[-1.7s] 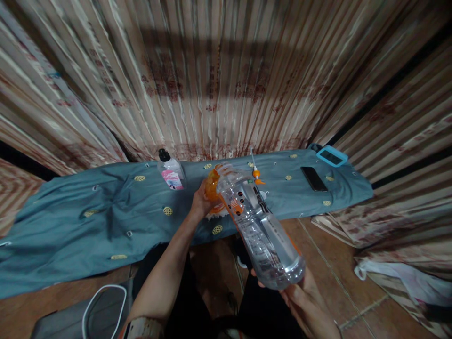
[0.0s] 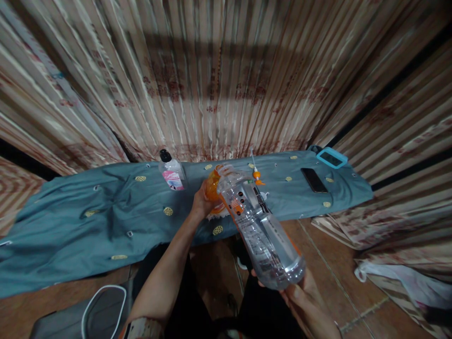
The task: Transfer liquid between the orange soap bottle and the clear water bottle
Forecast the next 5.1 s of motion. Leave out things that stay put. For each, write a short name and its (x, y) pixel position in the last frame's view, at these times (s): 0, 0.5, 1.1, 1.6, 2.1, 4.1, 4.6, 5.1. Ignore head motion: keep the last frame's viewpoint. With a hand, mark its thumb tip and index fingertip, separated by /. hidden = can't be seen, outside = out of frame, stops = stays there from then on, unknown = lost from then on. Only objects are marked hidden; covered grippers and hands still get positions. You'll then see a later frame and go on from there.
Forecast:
clear water bottle: (263, 233) (262, 232) (263, 234) (261, 233) (260, 233) hidden hidden (254, 229)

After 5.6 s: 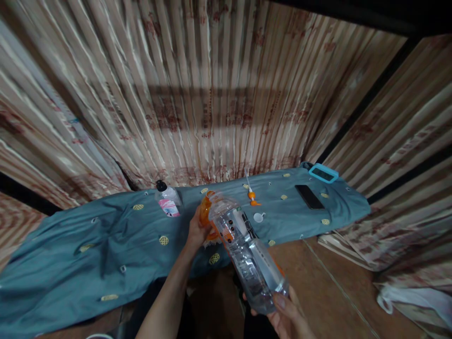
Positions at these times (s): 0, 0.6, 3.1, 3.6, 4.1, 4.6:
right hand: (276, 294)/(266, 270) (276, 294)/(266, 270) (278, 316)/(268, 275) (277, 315)/(264, 264) (277, 315)/(265, 260) (278, 316)/(265, 268)

